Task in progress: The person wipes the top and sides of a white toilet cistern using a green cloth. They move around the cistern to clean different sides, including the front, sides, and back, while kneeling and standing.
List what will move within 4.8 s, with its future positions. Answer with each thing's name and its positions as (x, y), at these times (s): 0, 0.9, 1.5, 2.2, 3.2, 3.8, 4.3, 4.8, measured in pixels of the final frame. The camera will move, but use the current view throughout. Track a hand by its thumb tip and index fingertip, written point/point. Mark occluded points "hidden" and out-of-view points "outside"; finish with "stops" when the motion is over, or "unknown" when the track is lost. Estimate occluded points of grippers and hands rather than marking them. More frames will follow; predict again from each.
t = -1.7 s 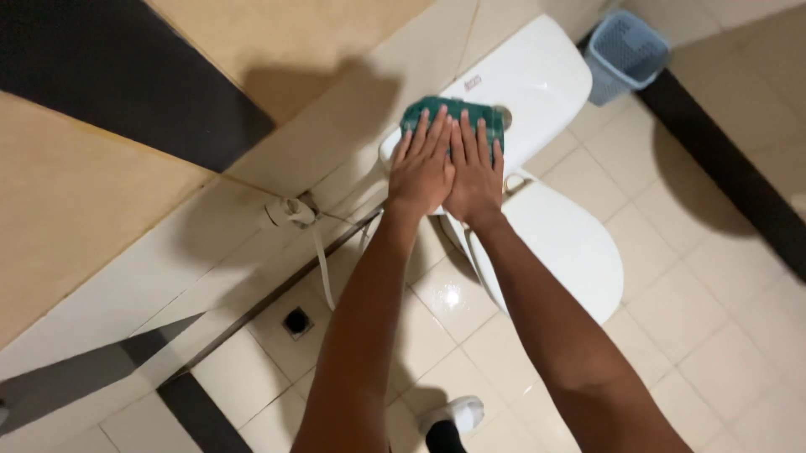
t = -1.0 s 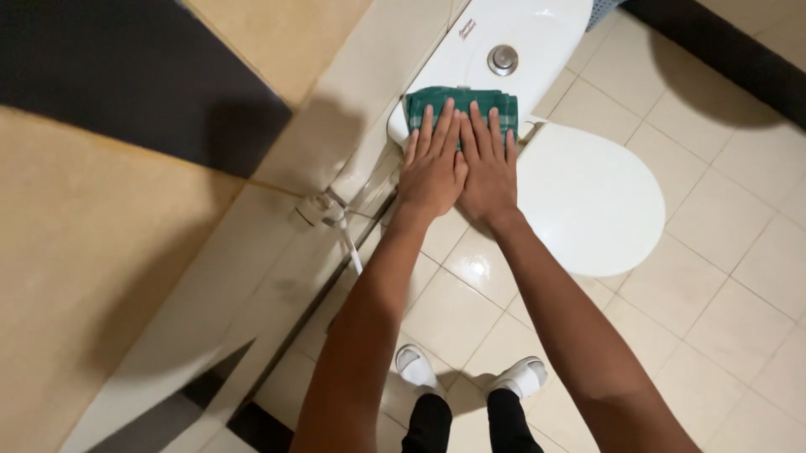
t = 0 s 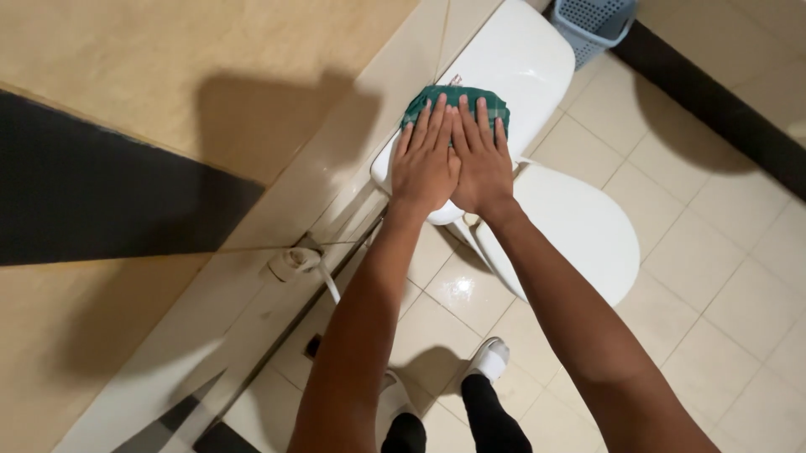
green checked cloth: (456, 111) (439, 127) (429, 150) (433, 187) (410, 193) (424, 204) (451, 201) (454, 198)
left hand: (452, 154)/(448, 106) (442, 168)/(435, 124) (425, 185)/(424, 149) (423, 217)/(413, 193) (407, 214)/(398, 189) (415, 228)/(414, 208) (441, 227)/(444, 209) (441, 224)/(446, 209)
right hand: (444, 152)/(452, 106) (434, 169)/(438, 124) (427, 183)/(429, 148) (423, 217)/(427, 198) (414, 223)/(408, 208) (419, 228)/(428, 210) (444, 223)/(463, 202) (446, 218)/(464, 201)

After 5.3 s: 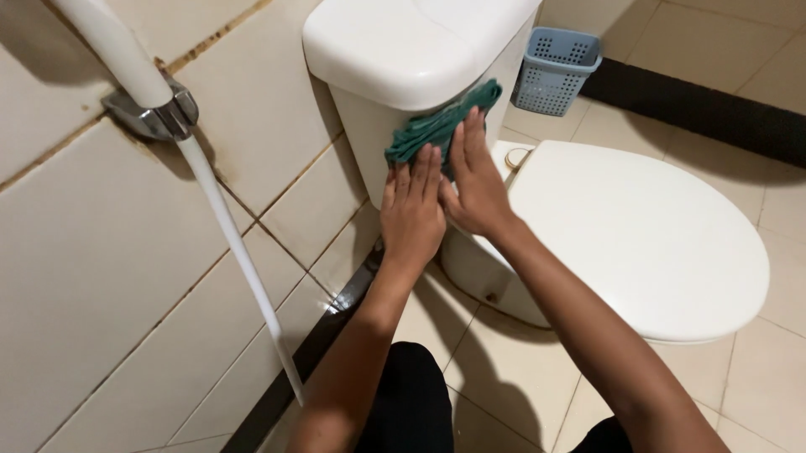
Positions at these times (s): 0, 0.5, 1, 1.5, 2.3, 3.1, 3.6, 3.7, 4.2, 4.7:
green checked cloth: (442, 130) (419, 188) (429, 129) (407, 181) (394, 179) (418, 138) (403, 196) (403, 201) (383, 135) (399, 165)
left hand: (435, 189)/(433, 150) (416, 232)/(405, 195) (422, 186)/(412, 144) (405, 223)/(388, 187) (395, 219)/(372, 178) (420, 190)/(400, 144) (397, 235)/(382, 198) (400, 238)/(382, 201) (386, 180)/(361, 129) (396, 202)/(374, 162)
right hand: (441, 174)/(461, 121) (425, 227)/(430, 189) (428, 174)/(447, 123) (411, 224)/(411, 186) (426, 224)/(403, 192) (423, 179)/(441, 126) (419, 244)/(410, 203) (414, 246)/(408, 207) (394, 200)/(391, 152) (410, 216)/(419, 173)

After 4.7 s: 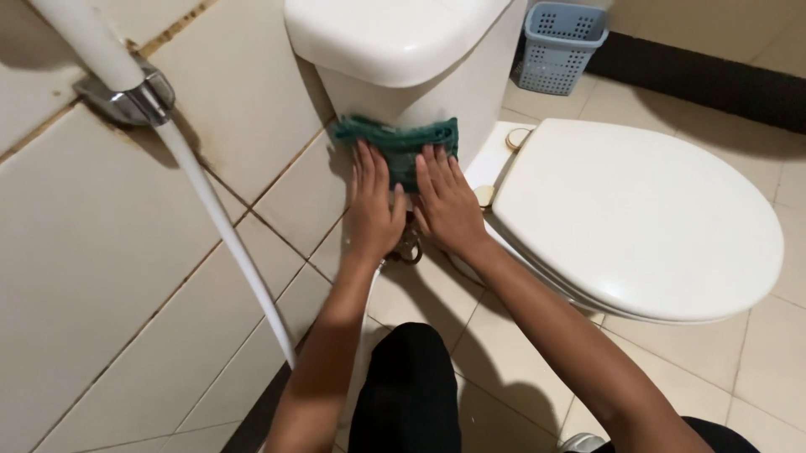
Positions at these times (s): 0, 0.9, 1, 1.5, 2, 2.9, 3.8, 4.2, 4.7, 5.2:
green checked cloth: (399, 147) (448, 116) (456, 91) (449, 142) (449, 151) (475, 110) (453, 95) (429, 157) (419, 162) (406, 116)
left hand: (398, 185)/(373, 144) (430, 186)/(438, 142) (437, 166)/(447, 119) (432, 206)/(440, 168) (433, 217)/(440, 179) (461, 180)/(465, 147) (428, 164)/(437, 120) (417, 213)/(405, 174) (416, 202)/(391, 164) (404, 149)/(366, 101)
right hand: (413, 199)/(420, 154) (444, 154)/(478, 98) (451, 134)/(484, 72) (442, 169)/(477, 124) (442, 175)/(474, 131) (465, 137)/(492, 93) (443, 126)/(481, 65) (424, 195)/(454, 143) (418, 214)/(439, 160) (420, 182)/(420, 123)

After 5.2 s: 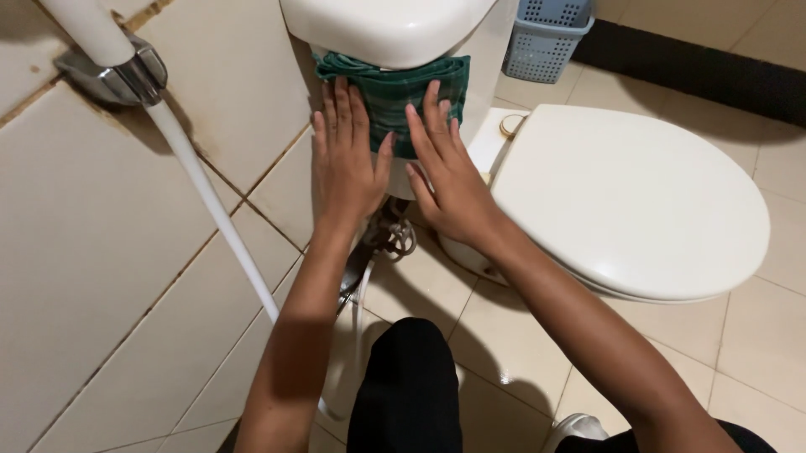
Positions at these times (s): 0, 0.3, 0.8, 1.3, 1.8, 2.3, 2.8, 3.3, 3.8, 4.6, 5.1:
green checked cloth: (393, 101) (396, 139) (418, 177) (432, 90) (440, 150) (441, 111) (461, 57) (424, 145) (404, 112) (394, 156) (381, 118)
left hand: (391, 134)/(351, 86) (396, 170)/(358, 131) (416, 222)/(398, 187) (428, 160)/(418, 112) (423, 218)/(429, 177) (427, 188)/(430, 141) (443, 149)/(450, 103) (408, 213)/(406, 170) (398, 157)/(371, 111) (400, 177)/(361, 143) (385, 151)/(339, 109)
right hand: (408, 167)/(408, 106) (412, 196)/(426, 141) (426, 202)/(451, 158) (439, 105)/(468, 48) (442, 167)/(467, 130) (444, 124)/(469, 76) (464, 79)/(483, 35) (418, 166)/(449, 130) (431, 149)/(439, 89) (406, 207)/(411, 163) (399, 183)/(397, 131)

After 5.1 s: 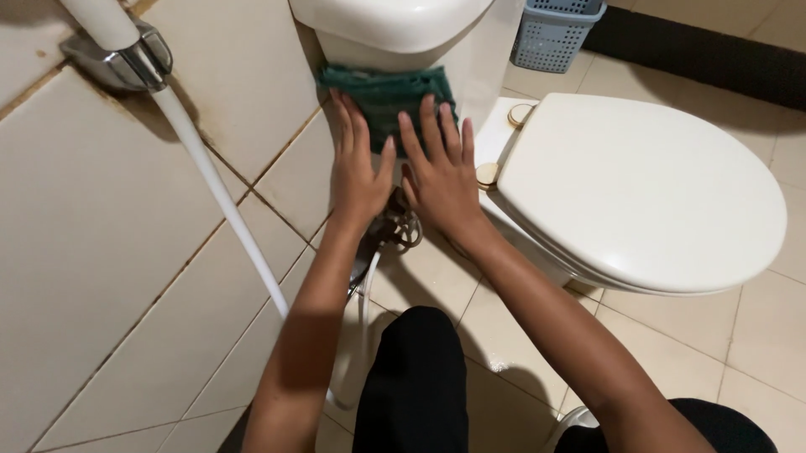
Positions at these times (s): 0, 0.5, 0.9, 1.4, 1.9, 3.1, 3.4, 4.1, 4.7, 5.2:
green checked cloth: (388, 103) (410, 171) (422, 154) (442, 80) (435, 169) (434, 175) (440, 177) (408, 101) (429, 110) (440, 94)
left hand: (392, 137)/(345, 94) (413, 203)/(380, 169) (422, 199)/(401, 163) (439, 142)/(420, 91) (429, 219)/(420, 181) (432, 223)/(413, 182) (439, 225)/(418, 180) (420, 145)/(392, 91) (428, 164)/(409, 119) (434, 161)/(429, 114)
right hand: (406, 170)/(405, 116) (417, 214)/(437, 168) (429, 189)/(460, 137) (457, 119)/(488, 50) (443, 200)/(465, 147) (455, 178)/(452, 152) (462, 179)/(460, 165) (444, 83)/(453, 59) (424, 161)/(453, 96) (444, 133)/(469, 77)

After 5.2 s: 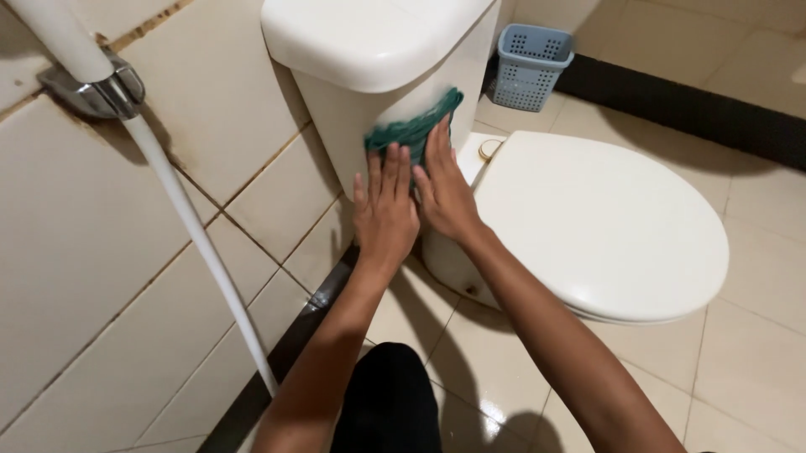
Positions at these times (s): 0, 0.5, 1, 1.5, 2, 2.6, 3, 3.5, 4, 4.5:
green checked cloth: (412, 132) (451, 60) (446, 115) (441, 145) (460, 101) (480, 21) (454, 97) (444, 103) (449, 115) (451, 79)
left hand: (407, 191)/(402, 149) (440, 129)/(446, 83) (435, 171)/(439, 132) (434, 200)/(431, 160) (448, 164)/(452, 121) (467, 94)/(471, 46) (439, 167)/(439, 120) (438, 164)/(427, 124) (443, 170)/(429, 129) (458, 140)/(427, 94)
right hand: (415, 167)/(437, 118) (450, 94)/(465, 42) (440, 152)/(455, 102) (437, 178)/(446, 129) (460, 137)/(467, 84) (482, 59)/(491, 1) (461, 138)/(461, 76) (472, 117)/(467, 84) (471, 92)/(469, 73) (479, 49)/(483, 26)

